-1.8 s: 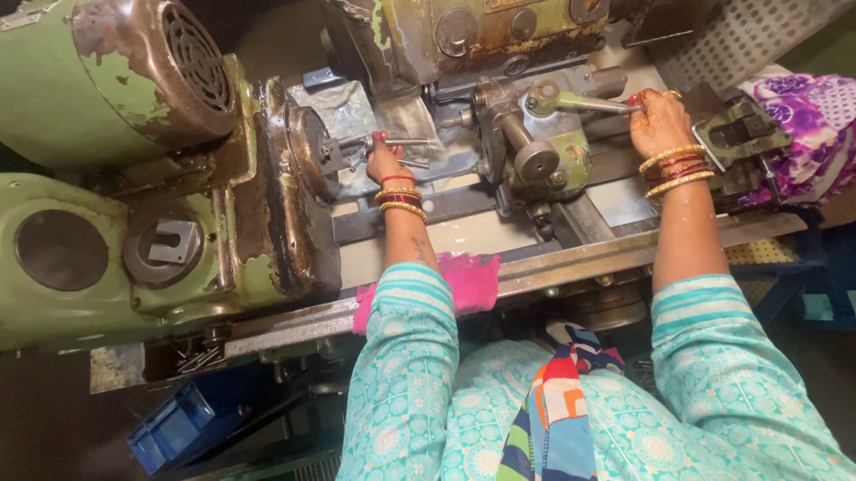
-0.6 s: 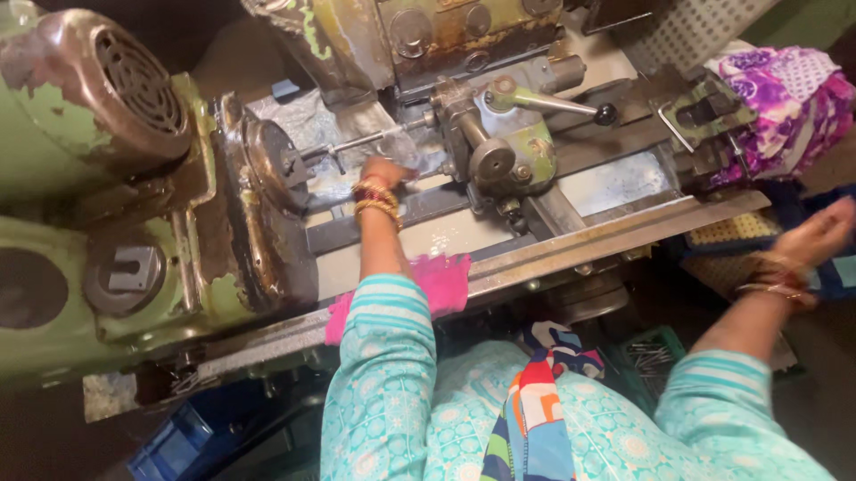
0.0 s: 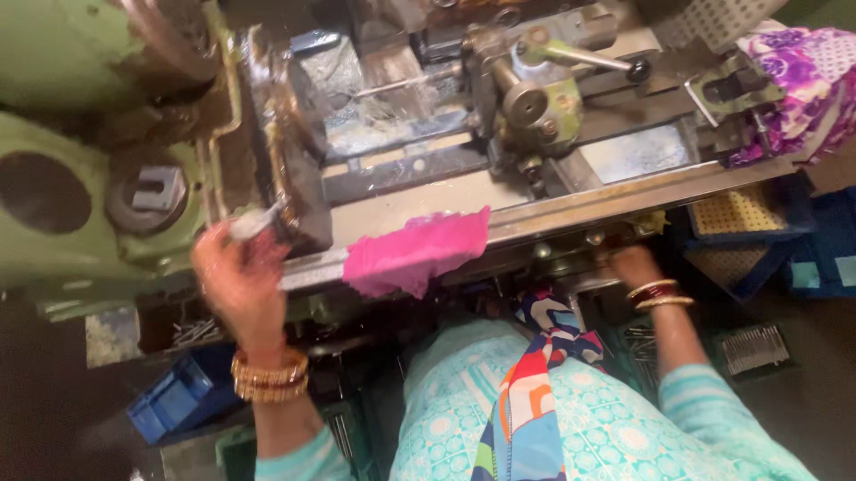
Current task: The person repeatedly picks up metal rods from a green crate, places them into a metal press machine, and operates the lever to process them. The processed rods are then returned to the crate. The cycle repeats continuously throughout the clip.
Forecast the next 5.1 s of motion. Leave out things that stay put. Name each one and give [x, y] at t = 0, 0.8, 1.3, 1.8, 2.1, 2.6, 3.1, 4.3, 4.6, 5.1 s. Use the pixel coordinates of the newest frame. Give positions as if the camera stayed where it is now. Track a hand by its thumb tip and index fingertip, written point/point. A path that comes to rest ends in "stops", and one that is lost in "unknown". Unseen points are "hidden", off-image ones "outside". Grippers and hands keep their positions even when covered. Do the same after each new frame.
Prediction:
steel rod: [251, 227] [314, 458] [307, 387] [364, 355] [347, 349] [341, 350] [347, 347] [306, 379] [325, 357] [391, 347]
ring clamp with screw: [254, 222] [278, 436] [271, 356] [328, 317] [315, 312] [303, 317] [309, 314] [299, 377] [322, 354] [393, 345]
U-shaped metal snap gauge: [155, 190] [153, 174] [306, 367] [354, 346] [345, 359] [348, 370] [352, 365] hidden hidden hidden
thin metal tightening pin: hidden hidden [338, 363] [385, 358] [378, 364] [381, 371] [384, 365] [373, 341] [370, 335] [586, 282]
left hand: [272, 244]/[259, 237] [282, 443]/[285, 437] [268, 373]/[280, 355] [317, 334]/[330, 321] [306, 335]/[318, 321] [293, 341]/[310, 330] [306, 336]/[320, 322] [313, 371]/[304, 372] [336, 349]/[319, 341] [410, 336]/[395, 330]
right hand: [603, 253]/[597, 248] [173, 170]/[162, 162] [324, 353]/[301, 355] [377, 332]/[363, 325] [376, 340]/[349, 344] [374, 343]/[348, 348] [379, 356]/[347, 356] unknown

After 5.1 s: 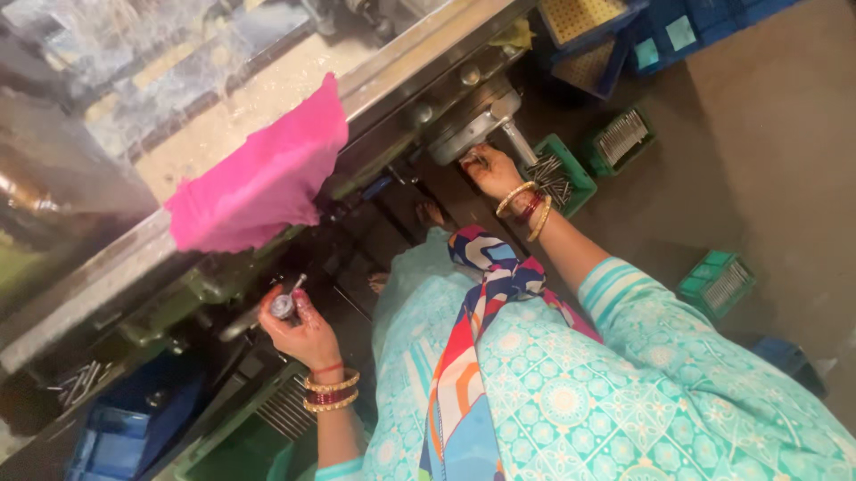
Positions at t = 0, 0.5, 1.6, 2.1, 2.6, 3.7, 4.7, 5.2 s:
steel rod: [282, 309] [334, 281] [248, 442] [288, 469] [290, 414] hidden hidden hidden
ring clamp with screw: [282, 306] [333, 279] [242, 444] [184, 328] [211, 285] [202, 359] [255, 390] [186, 197]
thin metal tightening pin: [471, 160] [344, 252] hidden hidden hidden hidden hidden hidden
left hand: [298, 289]/[278, 290] [347, 261]/[316, 265] [241, 440]/[223, 442] [257, 435]/[258, 432] outside outside [258, 401]/[219, 414] [330, 411]/[294, 459]
right hand: [466, 168]/[461, 162] [345, 246]/[344, 252] [243, 406]/[241, 407] [212, 324]/[212, 315] [238, 284]/[245, 279] [237, 348]/[236, 352] [274, 355]/[277, 364] [328, 361]/[341, 361]

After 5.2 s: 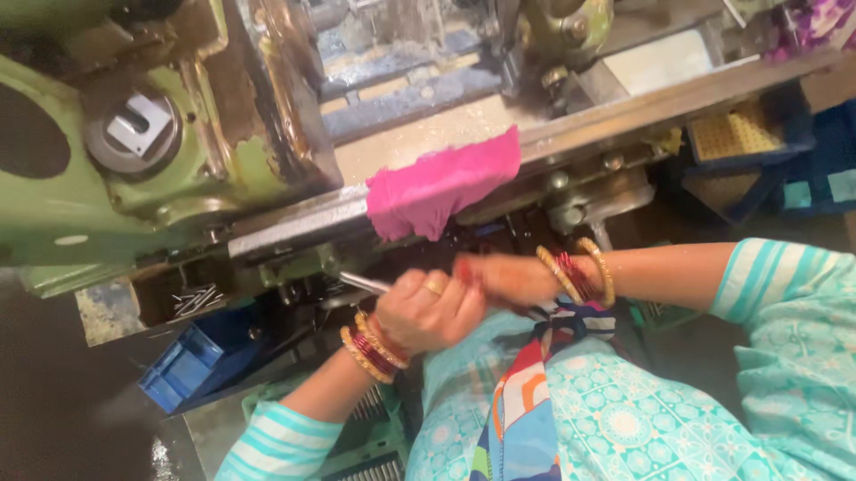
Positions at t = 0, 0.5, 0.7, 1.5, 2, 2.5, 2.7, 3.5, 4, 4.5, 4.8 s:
steel rod: hidden [402, 13] [402, 13] [402, 13] [402, 13] [402, 13] [402, 13] [402, 13] [404, 36] [405, 58] [394, 47]
steel rod: [374, 286] [385, 31] [425, 34] [421, 15] [418, 19] [416, 18] [416, 18] [419, 16] [398, 9] [395, 28] [389, 17]
ring clamp with screw: [389, 149] [382, 46] [379, 13] [375, 3] [373, 5] [371, 4] [372, 5] [375, 0] [355, 10] [356, 30] [350, 27]
left hand: [488, 281]/[458, 302] outside [393, 2]/[397, 5] outside outside outside outside outside outside [363, 17]/[371, 18] [354, 7]/[360, 8]
right hand: [466, 279]/[467, 292] outside outside outside outside outside outside outside outside outside outside

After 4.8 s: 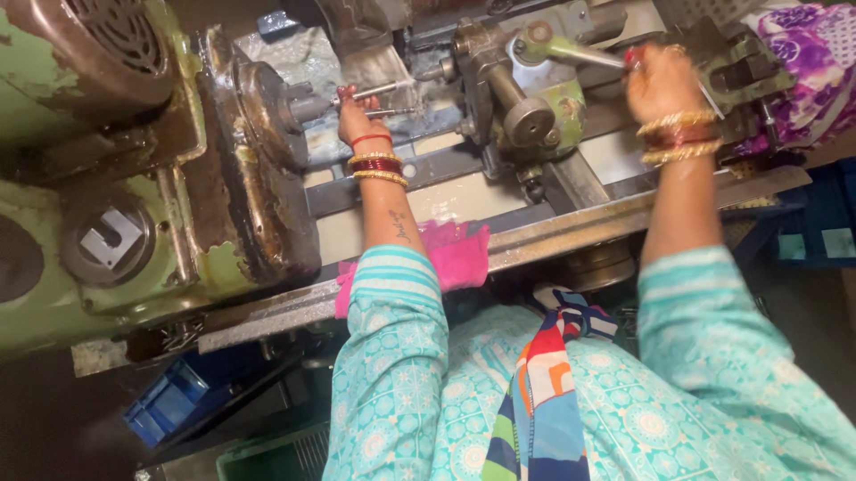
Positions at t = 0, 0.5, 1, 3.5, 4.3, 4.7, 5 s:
steel rod: [384, 114] [384, 116] hidden [280, 435] [316, 402] [313, 402] [318, 391]
ring clamp with screw: hidden hidden hidden [236, 418] [263, 387] [263, 384] [258, 397]
U-shaped metal snap gauge: [111, 238] [111, 238] [111, 238] [248, 337] [310, 376] [316, 402] [320, 392]
metal feed handwheel with handle: [595, 270] [595, 270] [595, 273] hidden [472, 375] stops
thin metal tightening pin: hidden [671, 87] hidden hidden [327, 380] [336, 409] [337, 403]
left hand: [341, 86]/[348, 84] [347, 90]/[347, 85] [427, 117]/[394, 112] [255, 412]/[266, 402] [283, 383]/[292, 365] stops
right hand: [638, 75]/[642, 72] [692, 80]/[698, 40] [648, 216]/[670, 193] [250, 352]/[218, 368] [329, 373]/[304, 377] [337, 392]/[304, 403] [337, 389]/[309, 395]

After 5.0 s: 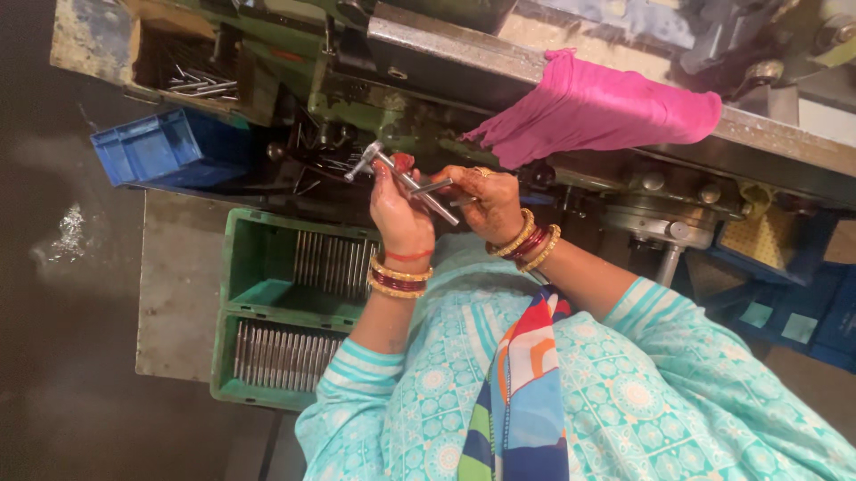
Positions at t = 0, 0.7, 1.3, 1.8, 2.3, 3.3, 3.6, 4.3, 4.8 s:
steel rod: [419, 190] [379, 197] [412, 194] [310, 220] [309, 231] [318, 265] [308, 263] [309, 290] [365, 253]
ring clamp with screw: [369, 154] [344, 154] [384, 148] [265, 189] [303, 229] [371, 260] [366, 274] [350, 290] [340, 193]
U-shaped metal snap gauge: [432, 187] [492, 147] [434, 216] [542, 58] hidden hidden hidden hidden hidden
thin metal tightening pin: [457, 202] [524, 165] [469, 225] hidden hidden hidden hidden hidden hidden
left hand: [376, 163]/[396, 158] [350, 167]/[370, 168] [383, 161]/[406, 153] [271, 186]/[297, 188] [322, 215]/[304, 216] [370, 255]/[352, 247] [359, 271]/[350, 256] [358, 281]/[335, 273] [358, 256]/[344, 237]
right hand: [459, 190]/[440, 175] [511, 164]/[491, 149] [464, 210]/[441, 198] [546, 64]/[537, 52] [398, 10]/[391, 3] [373, 236]/[378, 249] [368, 250]/[380, 265] [359, 268]/[365, 281] [364, 192]/[366, 194]

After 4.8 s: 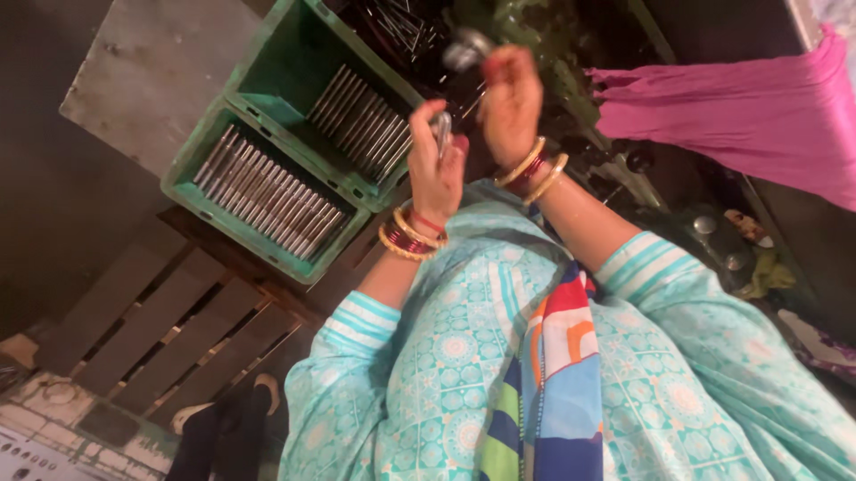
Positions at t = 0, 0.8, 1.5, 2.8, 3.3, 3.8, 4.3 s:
steel rod: [443, 136] hidden hidden [396, 149] hidden hidden hidden
steel rod: hidden hidden hidden [213, 150] [507, 117] [578, 100] [621, 102]
ring clamp with screw: [465, 51] [640, 83] [638, 92] [560, 77] [528, 70] [578, 87] [641, 182]
left hand: [456, 132]/[441, 104] [417, 120]/[423, 114] [413, 118]/[422, 110] [174, 132]/[160, 117] [538, 92]/[531, 38] [599, 109]/[595, 69] [682, 185]/[676, 175]
right hand: [494, 63]/[492, 68] [668, 90]/[663, 98] [670, 99]/[667, 106] [579, 91]/[572, 97] [545, 86]/[531, 101] [592, 99]/[586, 102] [634, 170]/[598, 186]

